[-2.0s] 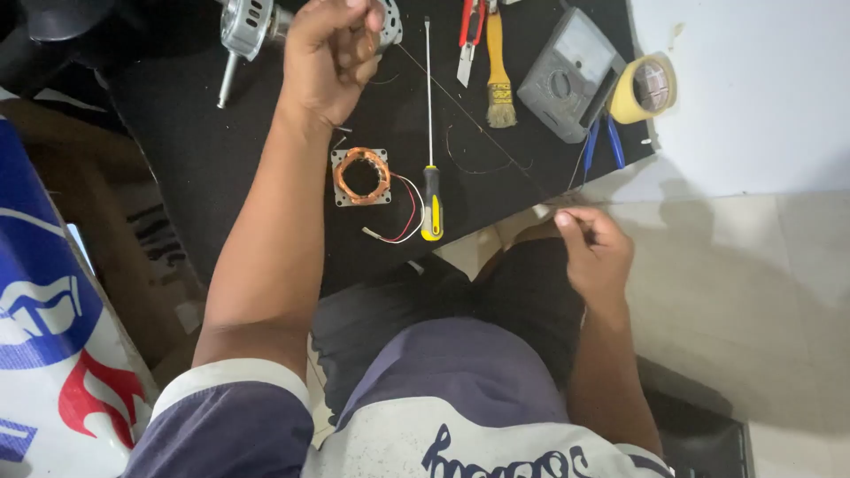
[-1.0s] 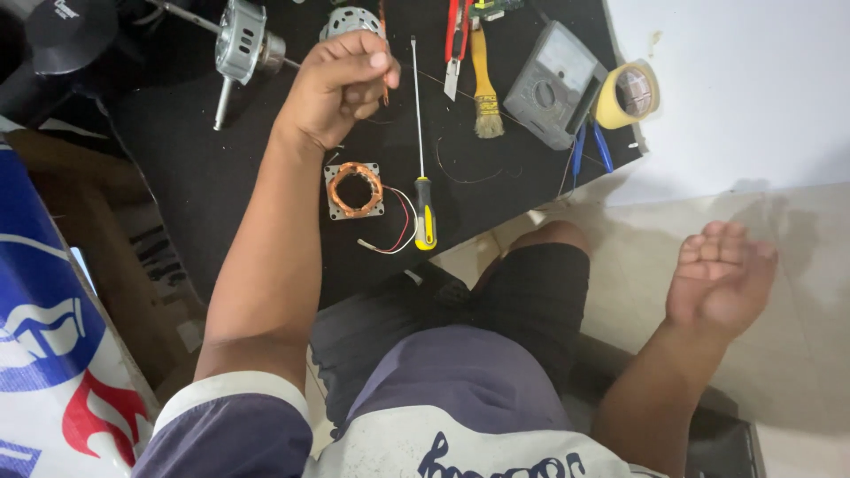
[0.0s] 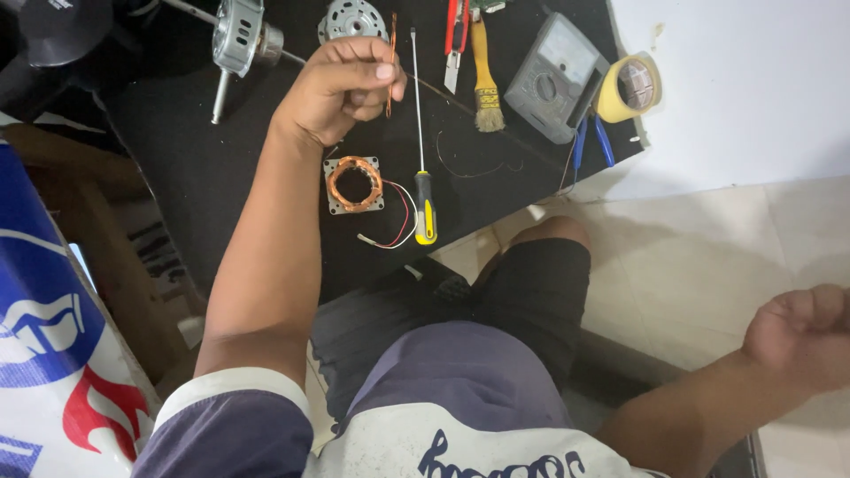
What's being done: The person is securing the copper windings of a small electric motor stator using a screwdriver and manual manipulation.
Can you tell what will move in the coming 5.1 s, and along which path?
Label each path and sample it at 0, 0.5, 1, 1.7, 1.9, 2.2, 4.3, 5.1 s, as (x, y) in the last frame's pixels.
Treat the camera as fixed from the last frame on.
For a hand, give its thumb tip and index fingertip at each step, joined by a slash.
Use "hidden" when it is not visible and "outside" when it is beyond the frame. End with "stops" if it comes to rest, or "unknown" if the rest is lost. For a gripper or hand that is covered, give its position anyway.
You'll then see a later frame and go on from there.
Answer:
small bundle of thin copper wire: (390, 65) (396, 72) (357, 12) outside (359, 2) (349, 2) (356, 10) outside
left hand: (391, 75)/(389, 76) (397, 81)/(397, 84) (357, 29)/(355, 26) (352, 4)/outside (359, 6)/outside (362, 14)/outside (355, 29)/(361, 17) (348, 17)/(352, 1)

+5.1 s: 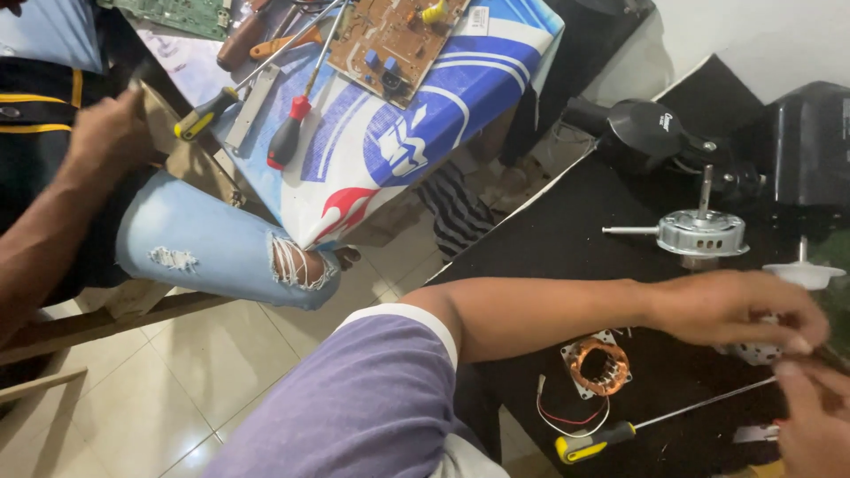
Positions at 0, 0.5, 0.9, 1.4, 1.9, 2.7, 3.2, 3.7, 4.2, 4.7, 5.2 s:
small bundle of thin copper wire: (813, 355) (805, 369) (806, 358) (789, 348) (809, 345) (811, 339) (809, 362) (817, 342) (819, 353) (814, 353) (807, 348)
left hand: (794, 348)/(813, 348) (787, 364)/(799, 371) (783, 360)/(789, 363) (782, 338)/(792, 342) (809, 335)/(814, 333) (813, 330)/(823, 331) (807, 357)/(815, 359) (801, 328)/(813, 334) (788, 334)/(804, 353) (802, 352)/(803, 349) (791, 339)/(799, 339)
right hand: (793, 361)/(785, 365) (809, 359)/(802, 362) (816, 373)/(810, 368) (800, 353)/(800, 355) (780, 349)/(787, 346) (782, 342)/(790, 339) (819, 353)/(821, 347) (818, 353)/(822, 350) (840, 358)/(839, 353) (830, 356)/(832, 351) (829, 351)/(821, 350)

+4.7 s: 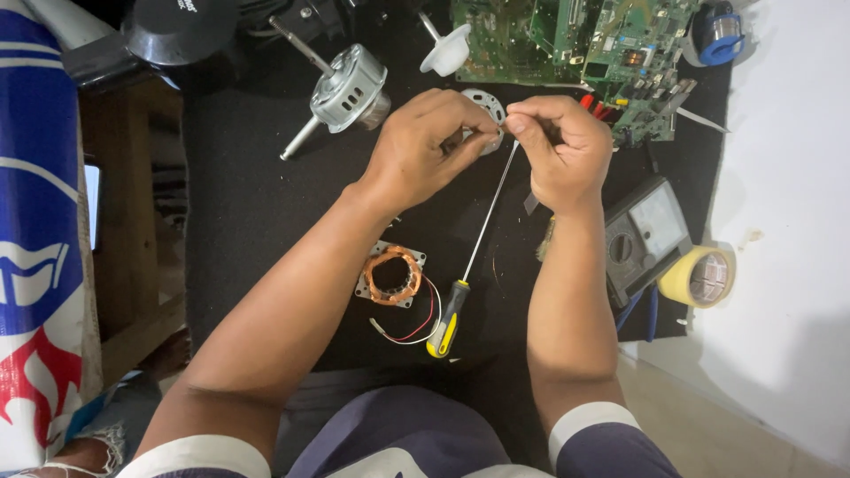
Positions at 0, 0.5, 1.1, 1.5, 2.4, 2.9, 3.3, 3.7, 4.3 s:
small bundle of thin copper wire: (502, 126) (495, 127) (502, 142) (495, 124) (495, 109) (485, 114) (494, 125) (489, 117) (493, 123)
left hand: (493, 136)/(489, 135) (481, 128)/(482, 128) (495, 151)/(491, 151) (487, 121)/(480, 121) (481, 115)/(484, 107) (476, 113)/(470, 108) (478, 133)/(484, 125) (483, 112)/(467, 106) (470, 129)/(475, 123)
right hand: (514, 116)/(515, 109) (508, 115)/(506, 117) (503, 133)/(509, 128) (500, 126)/(502, 124) (497, 119)/(498, 116) (491, 123)/(486, 119) (498, 124)/(496, 123) (492, 129)/(491, 127) (503, 121)/(503, 119)

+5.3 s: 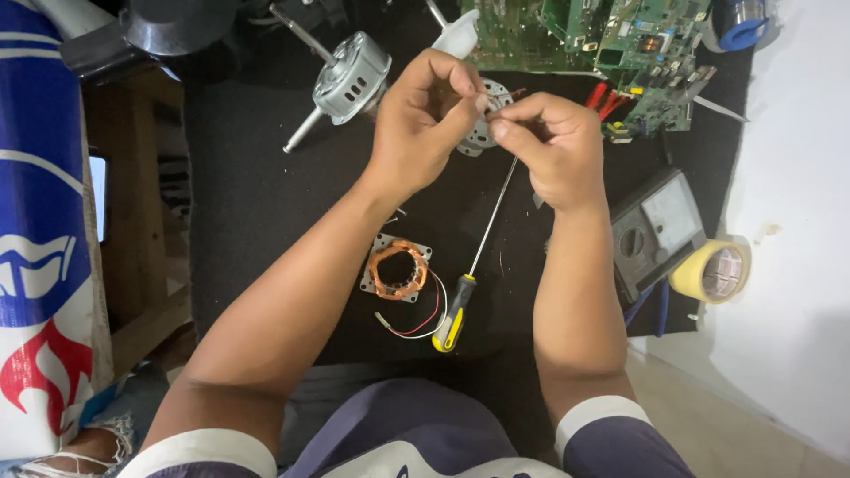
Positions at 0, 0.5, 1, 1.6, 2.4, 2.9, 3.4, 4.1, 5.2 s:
small bundle of thin copper wire: (494, 102) (500, 126) (489, 103) (508, 144) (492, 87) (489, 82) (491, 87) (500, 96) (501, 95)
left hand: (481, 98)/(465, 97) (489, 137)/(486, 120) (482, 103)/(455, 94) (498, 141)/(482, 126) (479, 93)/(445, 93) (478, 90)/(446, 96) (479, 94)/(445, 100) (490, 103)/(486, 97) (497, 116)/(468, 103)
right hand: (493, 125)/(495, 121) (510, 115)/(510, 116) (488, 123)/(492, 122) (530, 105)/(530, 103) (517, 94)/(500, 90) (502, 94)/(492, 92) (497, 97)/(496, 92) (511, 99)/(511, 98) (505, 102)/(502, 104)

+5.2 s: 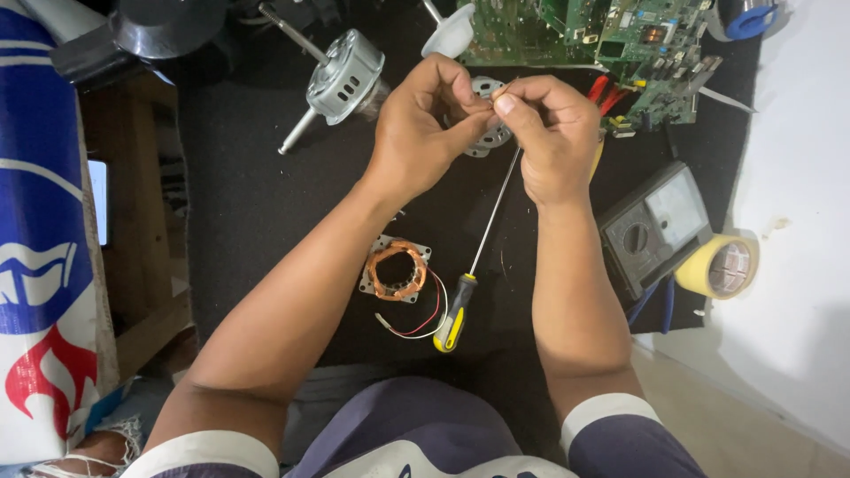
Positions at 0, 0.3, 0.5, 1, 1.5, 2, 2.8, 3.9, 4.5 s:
left hand: (495, 115)/(465, 102) (494, 116)/(487, 88) (494, 114)/(479, 91) (492, 113)/(482, 86) (493, 113)/(485, 79) (497, 117)/(467, 100) (495, 125)/(483, 103) (495, 114)/(497, 116) (496, 117)/(493, 120)

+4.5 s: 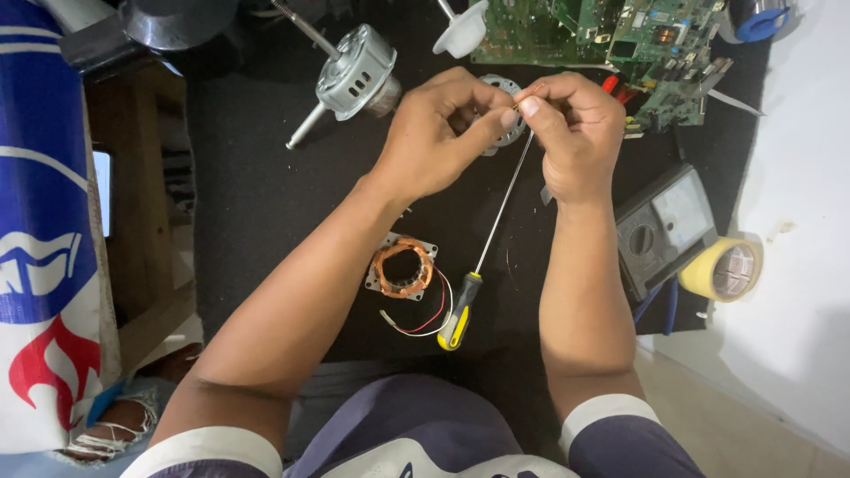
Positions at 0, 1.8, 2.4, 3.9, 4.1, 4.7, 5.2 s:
right hand: (527, 98)/(523, 97) (544, 121)/(536, 74) (534, 88)/(539, 83) (522, 100)/(518, 102) stops

